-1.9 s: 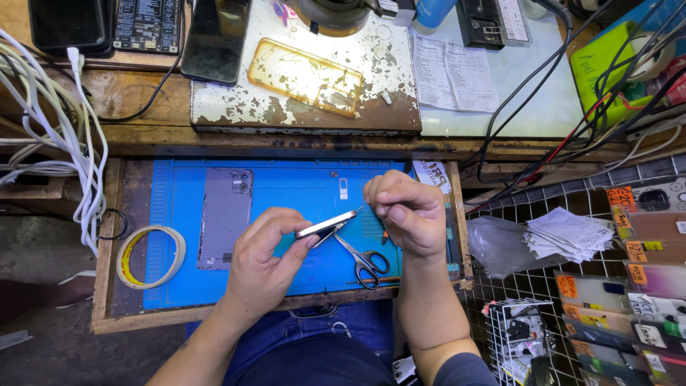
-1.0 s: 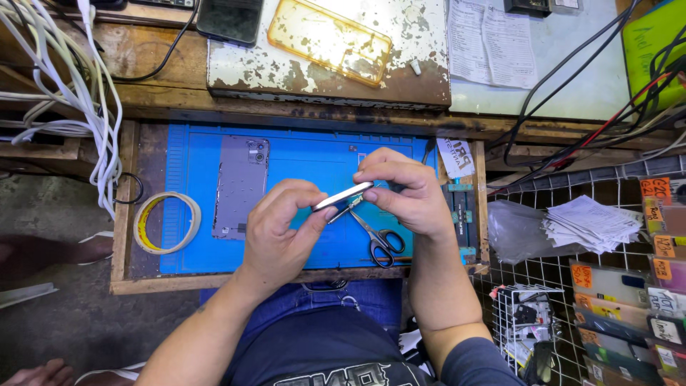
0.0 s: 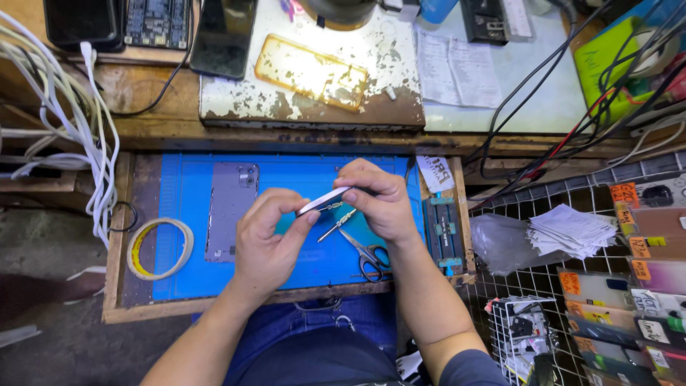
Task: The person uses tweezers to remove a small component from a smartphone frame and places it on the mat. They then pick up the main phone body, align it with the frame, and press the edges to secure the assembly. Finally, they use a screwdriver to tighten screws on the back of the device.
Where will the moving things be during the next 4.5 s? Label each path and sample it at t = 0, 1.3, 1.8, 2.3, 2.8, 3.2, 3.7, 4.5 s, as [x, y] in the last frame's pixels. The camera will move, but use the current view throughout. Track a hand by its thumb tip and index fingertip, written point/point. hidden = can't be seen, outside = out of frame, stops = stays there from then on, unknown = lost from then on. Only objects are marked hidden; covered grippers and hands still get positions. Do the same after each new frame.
left hand: [314, 214]/[304, 208] [317, 214]/[308, 206] [319, 215]/[311, 204] [320, 218]/[310, 205] [319, 216]/[310, 208] [324, 215]/[318, 205] [318, 220]/[308, 207] [319, 222]/[312, 214]
right hand: [344, 198]/[340, 185] [340, 204]/[335, 194] [340, 206]/[335, 196] [341, 204]/[336, 196] [340, 205]/[334, 196] [339, 207]/[333, 196] [340, 208]/[336, 198] [341, 212]/[336, 202]

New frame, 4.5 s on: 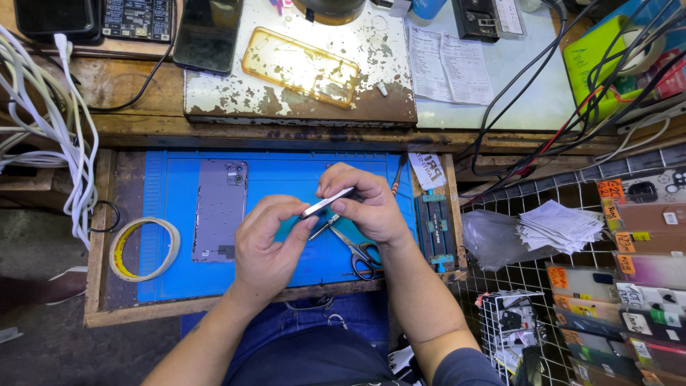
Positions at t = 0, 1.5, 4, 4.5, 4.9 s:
smartphone with its back cover off: [327, 203] [313, 196] [297, 188] stops
left hand: [313, 218]/[306, 209] [300, 215]/[292, 205] [280, 202]/[274, 193] [254, 180]/[252, 172] [266, 179]/[252, 154]
right hand: [336, 208]/[330, 197] [347, 188]/[337, 167] outside [327, 199]/[315, 178] [323, 199]/[317, 183]

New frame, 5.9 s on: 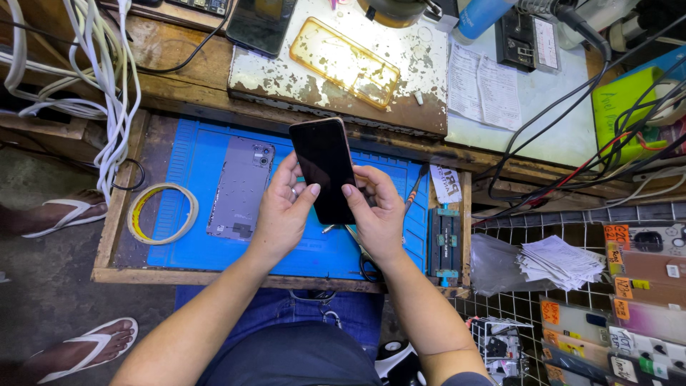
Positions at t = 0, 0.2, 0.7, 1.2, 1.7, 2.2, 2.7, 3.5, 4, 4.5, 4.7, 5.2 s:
smartphone with its back cover off: [326, 170] [325, 171] [323, 177] [328, 185] [330, 186] [336, 199] [338, 201] [339, 197] [338, 193] [331, 202] [322, 195] [332, 204]
left hand: [319, 188]/[310, 146] [318, 187]/[310, 146] [341, 207]/[298, 142] [348, 217]/[307, 148] [346, 218]/[308, 150] [344, 223]/[328, 165] [348, 228]/[329, 165] [350, 229]/[316, 159] [351, 226]/[313, 156] [338, 214]/[331, 167] [307, 187]/[345, 177] [312, 185]/[345, 192]
right hand: [346, 189]/[354, 169] [344, 190]/[352, 171] [351, 189]/[350, 173] [353, 188]/[350, 192] [354, 190]/[351, 194] [369, 179]/[364, 176] [370, 182]/[366, 179] [367, 182]/[370, 183] [368, 182]/[369, 182] [378, 178]/[373, 176] [375, 175]/[379, 156] [360, 184]/[363, 158]

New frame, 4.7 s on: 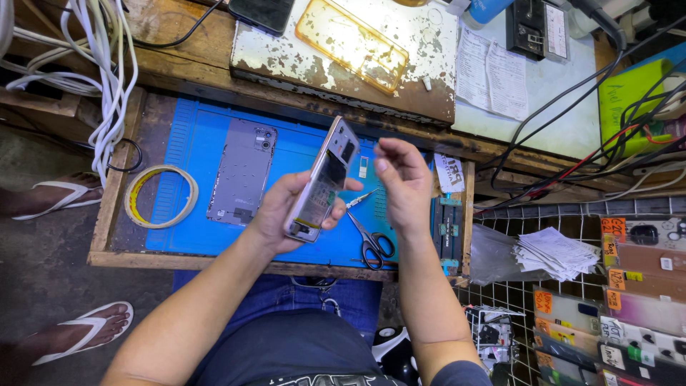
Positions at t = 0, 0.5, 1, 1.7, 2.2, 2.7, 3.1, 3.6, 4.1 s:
smartphone with its back cover off: [323, 180] [333, 190] [334, 190] [290, 177] [318, 207] [317, 209] [316, 215] [317, 216] [320, 219]
silver precision screwdriver: [355, 202] [355, 202] [355, 202] [351, 221] [366, 218] [381, 216] [426, 200] [426, 202] [418, 184]
black-handled scissors: [370, 241] [370, 241] [370, 241] [370, 241] [385, 236] [398, 231] [434, 214] [425, 234] hidden
left hand: [308, 172]/[347, 163] [313, 170]/[347, 178] [330, 184]/[332, 173] [287, 173]/[288, 153] [329, 203]/[334, 180] [329, 208]/[341, 187] [325, 214]/[342, 196] [319, 251]/[352, 190] [320, 249]/[343, 197]
right hand: [378, 162]/[383, 141] [362, 170]/[366, 143] [358, 169]/[362, 144] [347, 228]/[341, 214] [374, 225]/[370, 212] [378, 222]/[381, 214] [424, 210]/[428, 204] [425, 207]/[431, 198] [407, 197]/[428, 171]

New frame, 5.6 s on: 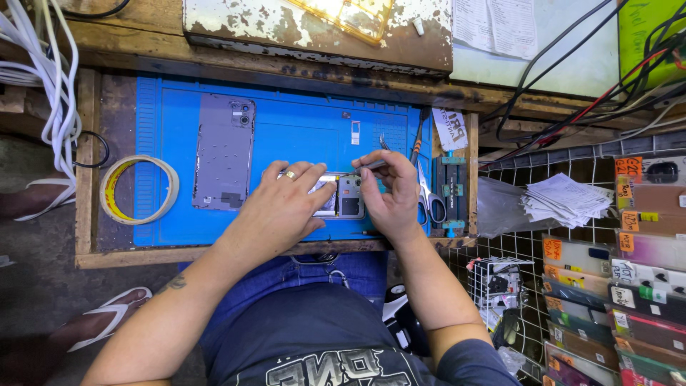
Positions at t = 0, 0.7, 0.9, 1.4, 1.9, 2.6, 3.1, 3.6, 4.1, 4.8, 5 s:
right hand: [362, 174]/[382, 152] [358, 183]/[372, 178] [346, 177]/[368, 176] [350, 174]/[367, 171] [348, 176]/[367, 172] [353, 174]/[368, 167] [372, 176]/[376, 169] [382, 184]/[387, 178] [374, 179]/[391, 177] [365, 174]/[375, 163] [367, 174]/[383, 166]

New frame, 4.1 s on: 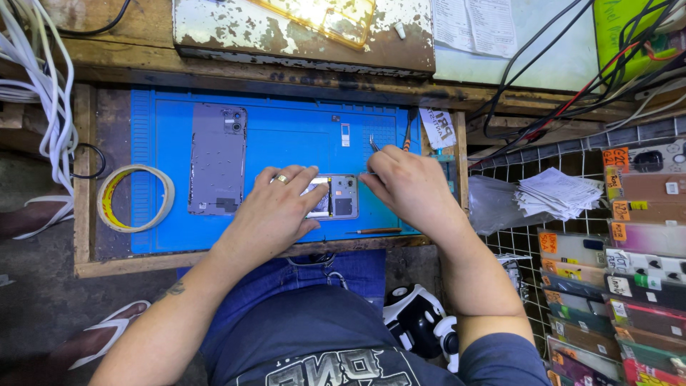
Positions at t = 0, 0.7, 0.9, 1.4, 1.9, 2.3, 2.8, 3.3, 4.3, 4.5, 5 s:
silver precision screwdriver: [362, 173] [357, 170] hidden hidden hidden hidden hidden [408, 131] [429, 130] [429, 131] [424, 136]
left hand: [312, 226]/[324, 186] [311, 225]/[323, 185] [311, 226]/[323, 187] [311, 226]/[323, 186] [311, 225]/[323, 186] [310, 225]/[323, 186] [311, 225]/[322, 185] [316, 227]/[321, 183] [214, 152]/[212, 161] [219, 150]/[210, 156] [212, 152]/[208, 162]
right hand: [365, 176]/[381, 173] [356, 172]/[365, 161] [357, 172]/[373, 163] [357, 167]/[376, 163] [358, 169]/[376, 167] [358, 172]/[367, 157] [359, 173]/[351, 162] [402, 131]/[433, 109] [425, 132]/[458, 117] [425, 133]/[460, 117] [421, 136]/[455, 119]

